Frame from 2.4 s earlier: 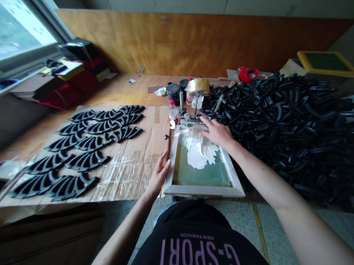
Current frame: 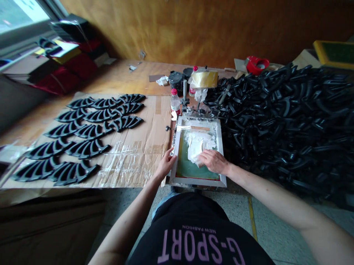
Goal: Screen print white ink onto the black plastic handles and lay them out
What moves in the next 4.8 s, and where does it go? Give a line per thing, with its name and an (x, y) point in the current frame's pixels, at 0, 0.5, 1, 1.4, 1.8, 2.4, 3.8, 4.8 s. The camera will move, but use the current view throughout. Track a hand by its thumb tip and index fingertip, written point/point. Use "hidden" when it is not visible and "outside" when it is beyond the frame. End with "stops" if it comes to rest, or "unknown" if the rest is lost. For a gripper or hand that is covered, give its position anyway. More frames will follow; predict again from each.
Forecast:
screen printing frame with green mesh: (198, 152) (199, 153) (222, 119) (219, 111) stops
small ink squeegee: (201, 158) (200, 150) (205, 102) stops
black plastic handle: hidden hidden (201, 152) (201, 152) (190, 158) (192, 162) (139, 149) (168, 158)
small white wipe: hidden hidden hidden hidden hidden hidden (174, 127) (182, 157)
left hand: (176, 156)/(174, 149) (176, 155)/(173, 149) (161, 112)/(173, 111) (183, 143)/(189, 147) (198, 162)/(200, 164) (197, 167)/(195, 175) (151, 157)/(151, 162) (179, 167)/(175, 167)
right hand: (203, 157)/(201, 160) (200, 151)/(197, 149) unknown

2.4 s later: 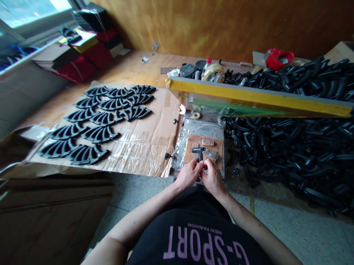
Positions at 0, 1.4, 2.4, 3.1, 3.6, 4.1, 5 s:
black plastic handle: (200, 154) (146, 138) (174, 150) (179, 149) (179, 149) (164, 141) (177, 137)
small white wipe: hidden (182, 120) (188, 151) (188, 150) (186, 138) (184, 128) (181, 112)
left hand: (203, 162)/(200, 169) (157, 148)/(156, 153) (184, 160)/(180, 159) (185, 160)/(180, 160) (185, 160)/(180, 160) (172, 154)/(168, 156) (182, 153)/(179, 153)
right hand: (201, 165)/(203, 170) (182, 124)/(180, 120) (189, 154)/(186, 154) (186, 150)/(189, 151) (186, 138)/(186, 140) unknown

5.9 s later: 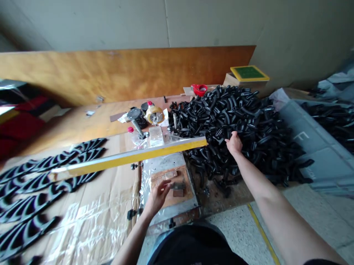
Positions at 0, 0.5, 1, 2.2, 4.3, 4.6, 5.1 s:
screen printing frame with green mesh: (141, 156) (141, 156) (157, 187) (163, 188) (165, 185) stops
small ink squeegee: (156, 136) (156, 136) (156, 136) (159, 165) (162, 155) (164, 167) (168, 189)
black plastic handle: hidden (170, 184) hidden hidden (103, 219) stops
left hand: (171, 185)/(172, 183) (115, 177)/(118, 171) (117, 191)/(129, 187) (137, 198)/(136, 188) (127, 194)/(136, 187) (143, 196)/(142, 188) (142, 196)/(141, 188)
right hand: (229, 139)/(233, 133) (177, 185)/(168, 183) (188, 161)/(187, 162) (160, 172)/(153, 162) (188, 160)/(186, 157) (165, 172)/(163, 170) (171, 187)/(167, 190)

